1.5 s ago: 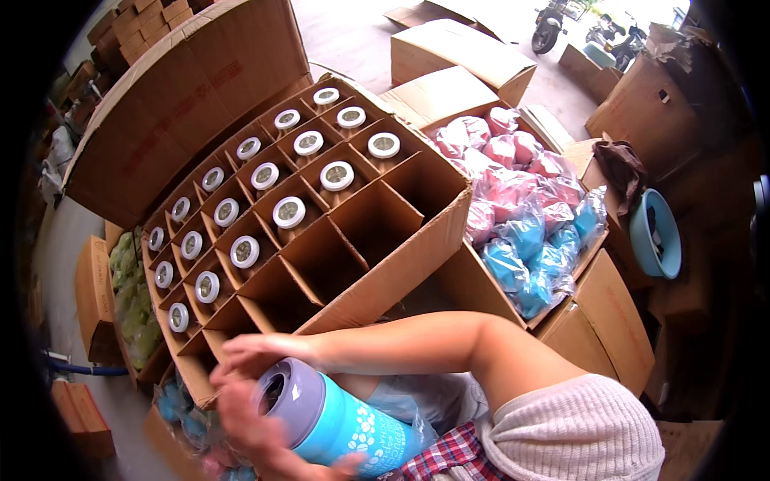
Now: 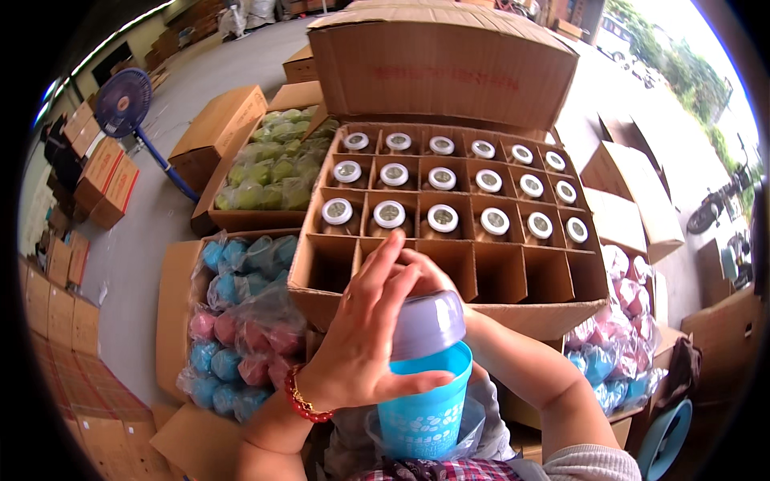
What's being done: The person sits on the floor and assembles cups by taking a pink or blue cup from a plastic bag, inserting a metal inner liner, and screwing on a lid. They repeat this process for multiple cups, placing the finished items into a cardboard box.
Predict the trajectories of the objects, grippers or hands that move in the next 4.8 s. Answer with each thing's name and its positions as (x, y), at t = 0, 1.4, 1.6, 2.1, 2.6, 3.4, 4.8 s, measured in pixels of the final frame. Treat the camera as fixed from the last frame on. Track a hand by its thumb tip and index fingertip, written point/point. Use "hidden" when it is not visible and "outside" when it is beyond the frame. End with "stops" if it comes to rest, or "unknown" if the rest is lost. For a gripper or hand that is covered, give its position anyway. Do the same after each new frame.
purple screw cap of blue flask: (426, 325) (304, 226) (329, 210) (332, 228) (405, 265) (410, 345) (409, 346)
silver inner liner: (338, 216) (389, 254) (421, 256) (408, 326) (412, 355) hidden hidden
left hand: (443, 370)/(414, 260) (332, 213)/(381, 196) (373, 217)/(402, 202) (329, 254)/(341, 226) (365, 290)/(374, 245) (367, 350)/(390, 328) (377, 341)/(397, 334)
right hand: (416, 250)/(374, 265) (460, 316)/(439, 297) (449, 190)/(446, 159) (430, 326)/(402, 279) (450, 254)/(420, 229) (455, 369)/(429, 330) (448, 328)/(431, 319)

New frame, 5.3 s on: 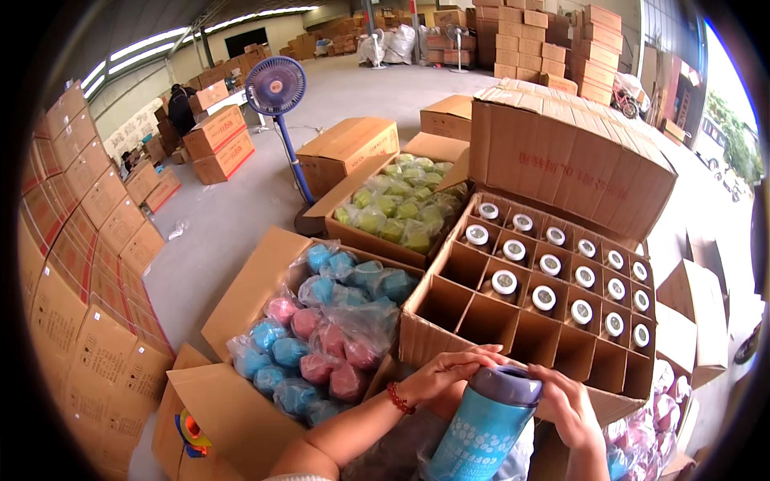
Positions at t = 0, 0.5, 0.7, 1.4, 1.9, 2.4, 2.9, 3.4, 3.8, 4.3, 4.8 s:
blue plastic flask shell: (479, 438) (486, 432) (498, 441) (489, 431) (490, 434) (488, 445) (499, 449) (503, 459) (498, 443) (495, 448) (494, 456)
purple screw cap of blue flask: (505, 385) (512, 383) (550, 391) (526, 387) (527, 392) (526, 398) (535, 402) (523, 397) (518, 396) (519, 400) (528, 409)
left hand: (490, 375)/(508, 369) (487, 369)/(503, 366) (547, 374)/(555, 363) (514, 383)/(530, 378) (514, 391)/(532, 382) (516, 403)/(524, 394) (535, 416)/(535, 399) (544, 408)/(548, 386) (484, 389)/(496, 389) (493, 409)/(509, 404) (511, 421)/(510, 402)
right hand: (550, 373)/(528, 370) (565, 367)/(539, 375) (557, 333)/(517, 347) (561, 364)/(533, 362) (548, 357)/(518, 363) (545, 361)/(519, 363) (533, 359)/(509, 361) (505, 356)/(477, 362) (544, 373)/(518, 369) (533, 368)/(505, 373) (537, 409)/(530, 392)

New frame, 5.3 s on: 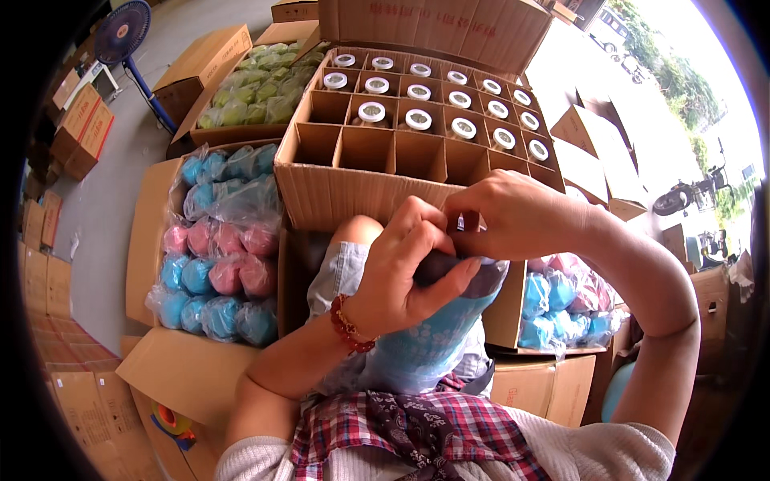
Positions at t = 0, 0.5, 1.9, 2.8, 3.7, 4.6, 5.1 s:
blue plastic flask shell: (423, 334) (370, 329) (585, 326) (593, 385) (583, 290) (601, 303) (601, 303)
purple screw cap of blue flask: (463, 267) (385, 214) (562, 212) (587, 336) hidden hidden hidden
clear plastic bag of blue flask: (409, 370) (394, 339) (465, 300) (546, 411) (545, 288) (601, 308) (601, 308)
pink plastic flask shell: hidden hidden (619, 303) (563, 297) (529, 191) (450, 258) (405, 294)
purple screw cap of pink flask: hidden hidden hidden hidden (525, 215) (511, 188) (436, 202)
clear plastic bag of pink flask: hidden hidden (621, 302) (566, 296) (515, 187) (450, 243) (390, 286)
left hand: (469, 266)/(450, 250) (361, 192)/(364, 206) (543, 202)/(546, 211) (553, 316)/(549, 312) (480, 142)/(471, 137) (421, 258)/(421, 236) (375, 250)/(358, 213)
right hand: (456, 237)/(462, 229) (414, 345)/(426, 326) (542, 350)/(549, 332) (559, 401)/(560, 397) (574, 312)/(573, 308) (557, 216)/(539, 206) (425, 211)/(439, 184)

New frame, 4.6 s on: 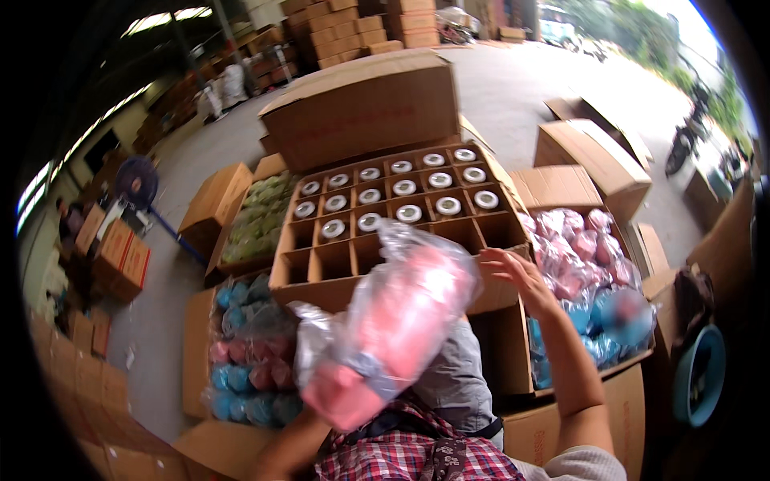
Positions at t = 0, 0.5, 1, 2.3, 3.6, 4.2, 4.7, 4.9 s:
pink plastic flask shell: (391, 334) (356, 370) (345, 344) (351, 331) (355, 335) (357, 329) stops
purple screw cap of pink flask: (443, 255) (373, 291) (343, 289) (348, 283) (336, 269) (279, 247) (279, 249) (275, 245)
silver inner liner: (334, 230) (334, 230) (334, 230) (334, 230) (334, 230) (341, 234) (296, 205) (307, 229)
clear plastic bag of pink flask: (385, 322) (337, 365) (376, 381) (317, 315) stops
left hand: (374, 339)/(372, 321) (342, 339)/(324, 314) (363, 404)/(351, 366) (331, 283)/(329, 247) (327, 299)/(310, 235) (277, 256)/(287, 244) (291, 249)/(318, 236) (293, 232)/(311, 215)
right hand: (504, 260)/(490, 256) (365, 301)/(373, 276) (337, 285)/(345, 287) (378, 236)/(358, 251) (348, 225)/(321, 245) (348, 245)/(344, 237) (307, 215)/(299, 201) (309, 246)/(277, 241)

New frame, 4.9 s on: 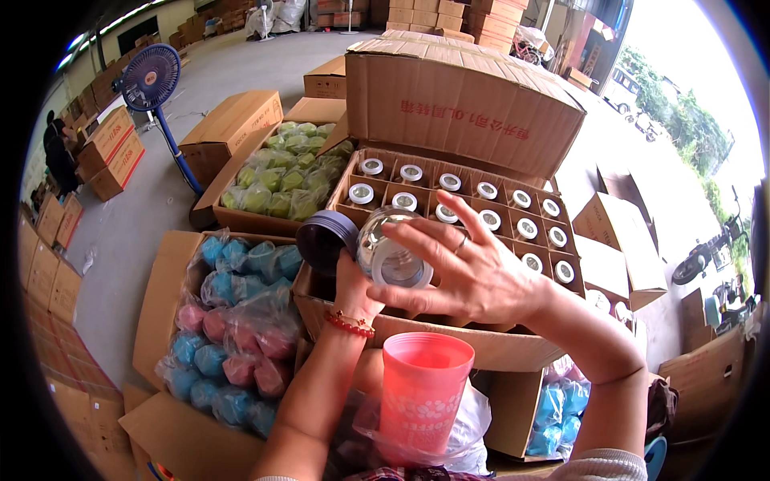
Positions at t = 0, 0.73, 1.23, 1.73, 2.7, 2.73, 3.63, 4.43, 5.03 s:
pink plastic flask shell: (423, 394) (423, 394) (423, 394) (423, 394) (424, 408) (425, 408) (420, 412) (425, 408) (429, 402)
purple screw cap of pink flask: (328, 242) (363, 216) (359, 226) (409, 255) (435, 343) (436, 342) (430, 346) (436, 351) (439, 349)
silver inner liner: (395, 250) (433, 272) (430, 306) (426, 345) hidden hidden hidden hidden hidden
left hand: (361, 235)/(390, 220) (384, 227)/(419, 220) (362, 251)/(381, 235) (385, 281)/(382, 247) (403, 343)/(423, 328) (404, 343)/(423, 329) (416, 347)/(418, 338) (401, 344)/(416, 343) (408, 339)/(419, 333)
right hand: (422, 301)/(381, 285) (468, 199)/(452, 199) (450, 278)/(431, 250) (464, 243)/(443, 229) (478, 365)/(454, 332) (478, 366)/(454, 333) (448, 364)/(437, 335) (476, 342)/(462, 328) (491, 317)/(467, 323)

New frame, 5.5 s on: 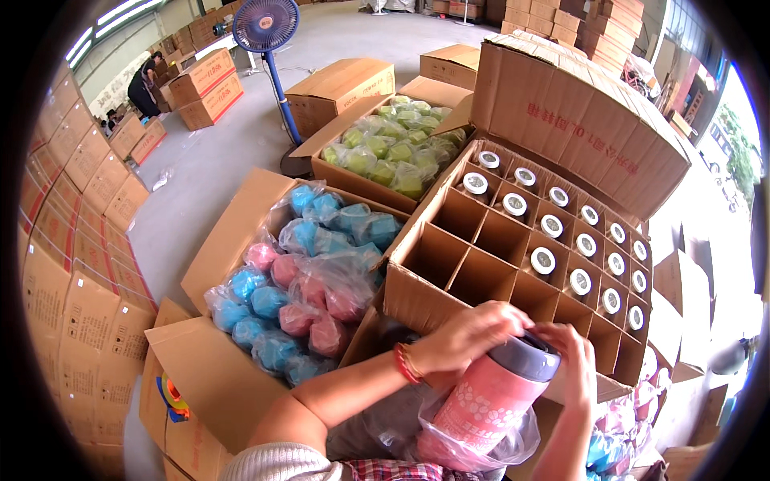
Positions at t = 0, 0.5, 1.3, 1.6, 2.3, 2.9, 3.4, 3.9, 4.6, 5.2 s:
pink plastic flask shell: (485, 406) (488, 410) (469, 410) (474, 428) (466, 414) (471, 427) (461, 448) (452, 458) (399, 461) (351, 375)
purple screw cap of pink flask: (525, 355) (538, 357) (514, 352) (539, 363) (506, 362) (524, 381) (525, 433) (507, 441) (407, 428) hidden
clear plastic bag of pink flask: (481, 443) (481, 443) (481, 443) (481, 443) (481, 443) (481, 443) (481, 443) (481, 443) (402, 469) (333, 383)
left hand: (512, 330)/(520, 336) (534, 342)/(543, 336) (488, 343)/(503, 346) (560, 376)/(564, 353) (488, 361)/(504, 359) (509, 356)/(512, 360) (502, 385)/(525, 395) (461, 392)/(468, 405) (408, 378)/(413, 368) (314, 310)/(328, 313)
right hand: (569, 329)/(539, 329) (576, 318)/(542, 322) (549, 352)/(529, 339) (548, 326)/(515, 320) (535, 341)/(511, 335) (531, 366)/(518, 359) (546, 445)/(550, 426) (517, 467)/(520, 443) (454, 419)/(441, 391) (362, 430)/(360, 406)

